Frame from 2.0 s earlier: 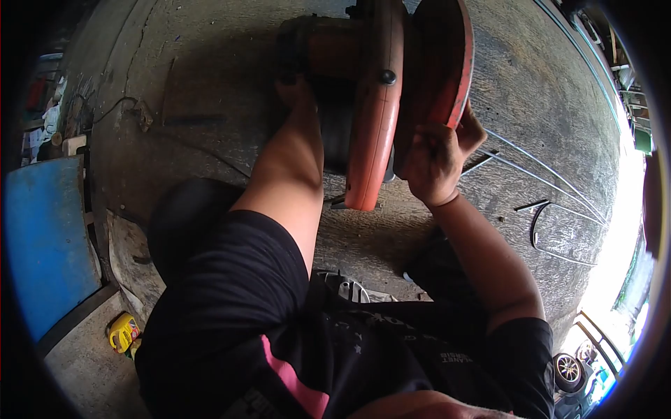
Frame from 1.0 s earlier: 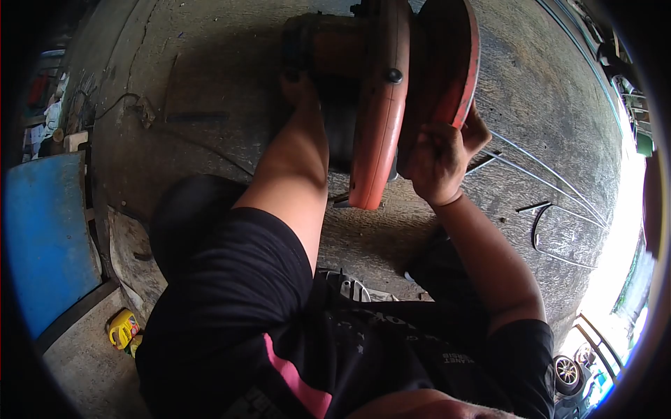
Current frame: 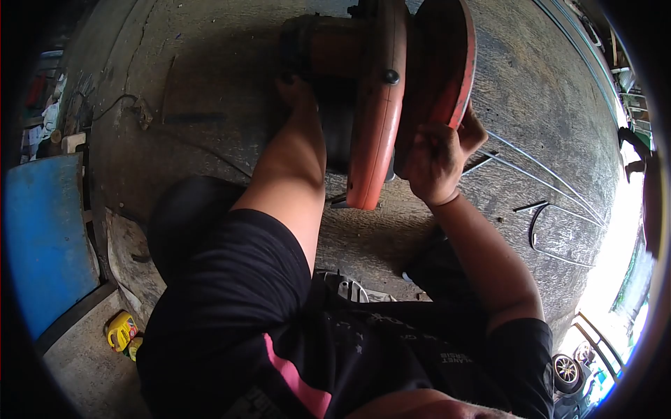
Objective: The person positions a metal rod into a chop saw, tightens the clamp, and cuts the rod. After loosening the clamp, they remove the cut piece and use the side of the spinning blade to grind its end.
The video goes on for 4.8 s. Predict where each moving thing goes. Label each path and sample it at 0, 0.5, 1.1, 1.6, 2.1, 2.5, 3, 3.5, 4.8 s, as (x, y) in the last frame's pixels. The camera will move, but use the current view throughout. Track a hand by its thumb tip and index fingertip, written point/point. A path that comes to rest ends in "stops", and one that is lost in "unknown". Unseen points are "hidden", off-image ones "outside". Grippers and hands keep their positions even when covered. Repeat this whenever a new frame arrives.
short metal rod: hidden hidden hidden hidden hidden hidden (326, 73) hidden (274, 107)
left hand: (293, 76)/(286, 71) (294, 77)/(286, 73) (293, 76)/(286, 73) (293, 76)/(286, 73) (297, 75)/(280, 73) (297, 78)/(286, 72) (294, 77)/(287, 73) (279, 80)/(280, 80) (237, 81)/(243, 82)
right hand: (423, 136)/(422, 124) (422, 136)/(423, 124) (422, 136)/(423, 124) (421, 135)/(421, 124) (420, 135)/(422, 126) (421, 136)/(422, 125) (424, 136)/(422, 125) (429, 133)/(429, 119) (256, 176)/(265, 171)

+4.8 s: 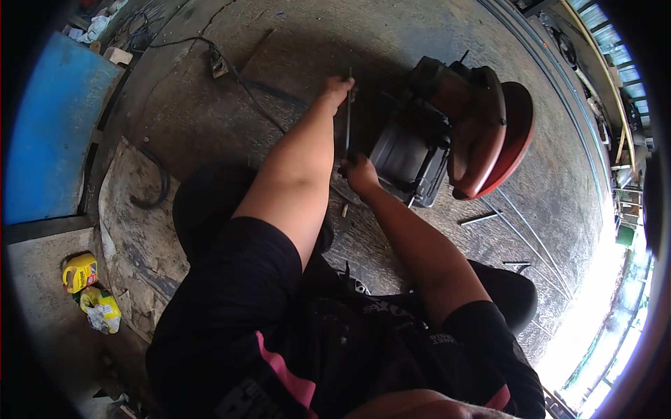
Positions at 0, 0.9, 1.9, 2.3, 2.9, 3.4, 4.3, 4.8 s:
short metal rod: (348, 115) (329, 110) stops
metal clamp screw with T-handle: (408, 205) (408, 205) (412, 219) (410, 221) (408, 217) (414, 220) stops
left hand: (353, 79)/(355, 83) (335, 123)/(330, 116) (412, 211)/(401, 209) (389, 207)/(391, 214) (385, 226)/(386, 217) (405, 231)/(407, 228) (397, 222)/(396, 213) (394, 219)/(393, 218)
right hand: (341, 161)/(345, 161) (355, 158)/(358, 156) (411, 233)/(416, 217) (407, 241)/(413, 219) (415, 247)/(422, 227) (405, 253)/(411, 227) (418, 238)/(436, 215) (416, 240)/(439, 216)

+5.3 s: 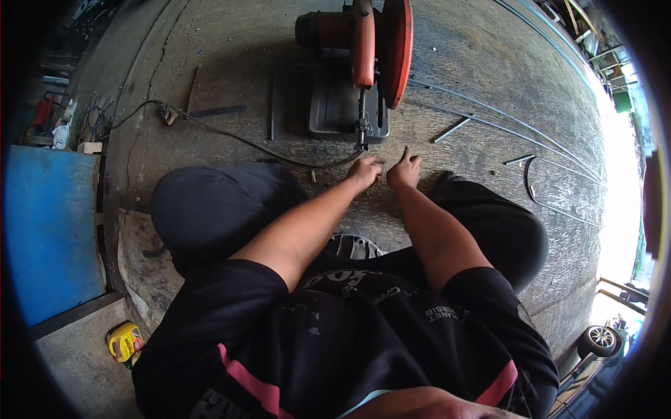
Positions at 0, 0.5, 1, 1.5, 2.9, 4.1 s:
left hand: (381, 170)/(385, 164) (364, 212)/(362, 206) (357, 216)/(357, 212) (369, 188)/(379, 173) (354, 160)/(354, 159) (363, 157)/(361, 154)
right hand: (396, 168)/(410, 147) (395, 171)/(405, 147) (390, 170)/(397, 141) (382, 174)/(392, 141) (385, 176)/(383, 159) (384, 165)/(384, 150)

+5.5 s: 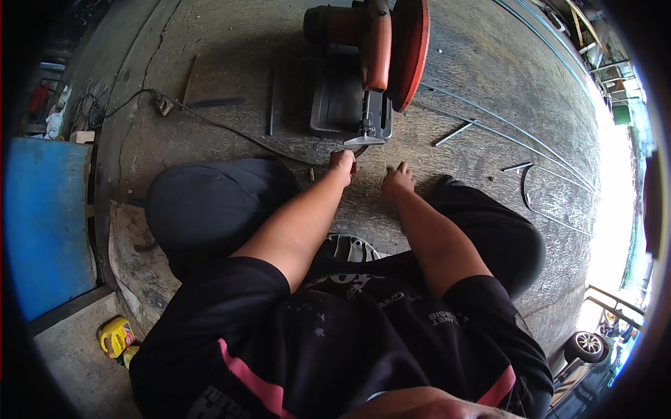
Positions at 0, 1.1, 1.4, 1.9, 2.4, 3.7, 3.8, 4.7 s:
left hand: (353, 156)/(352, 158) (361, 150)/(359, 147) (361, 156)/(352, 137) (349, 144)/(355, 139) (350, 137)/(353, 138) (352, 135)/(361, 138) (353, 134)/(362, 137) (350, 140)/(354, 140)
right hand: (389, 181)/(389, 165) (384, 167)/(379, 142) (375, 165)/(377, 142) (354, 144)/(367, 149) (358, 137)/(367, 144) (386, 131)/(384, 140) (380, 129)/(380, 137) (380, 136)/(379, 141)

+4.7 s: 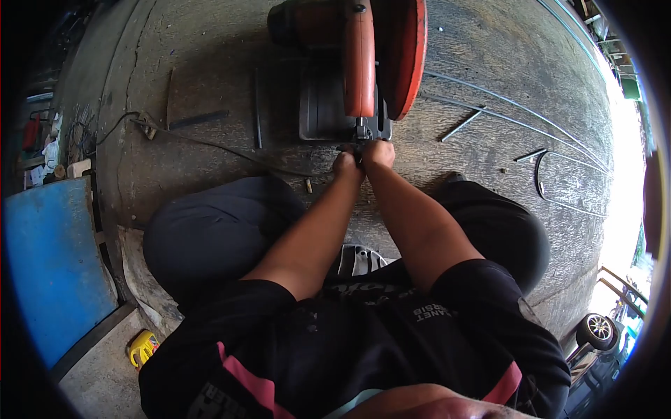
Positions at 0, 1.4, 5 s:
left hand: (346, 144)/(351, 144) (366, 39)/(374, 52) unknown
right hand: (378, 142)/(378, 146) (417, 60)/(425, 47) unknown

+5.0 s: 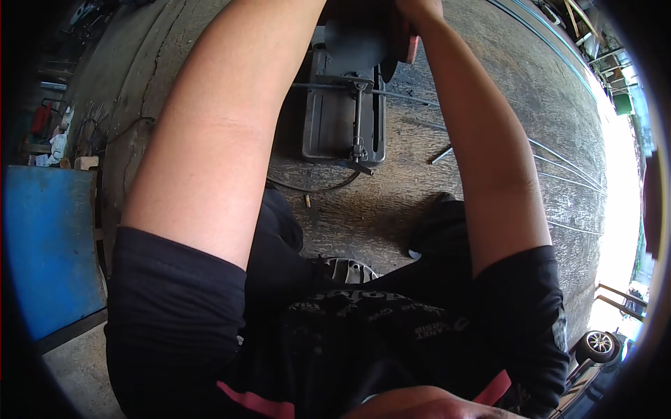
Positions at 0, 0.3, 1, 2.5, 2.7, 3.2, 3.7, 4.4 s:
red chop saw: hidden (359, 54) (355, 70) (354, 73) stops

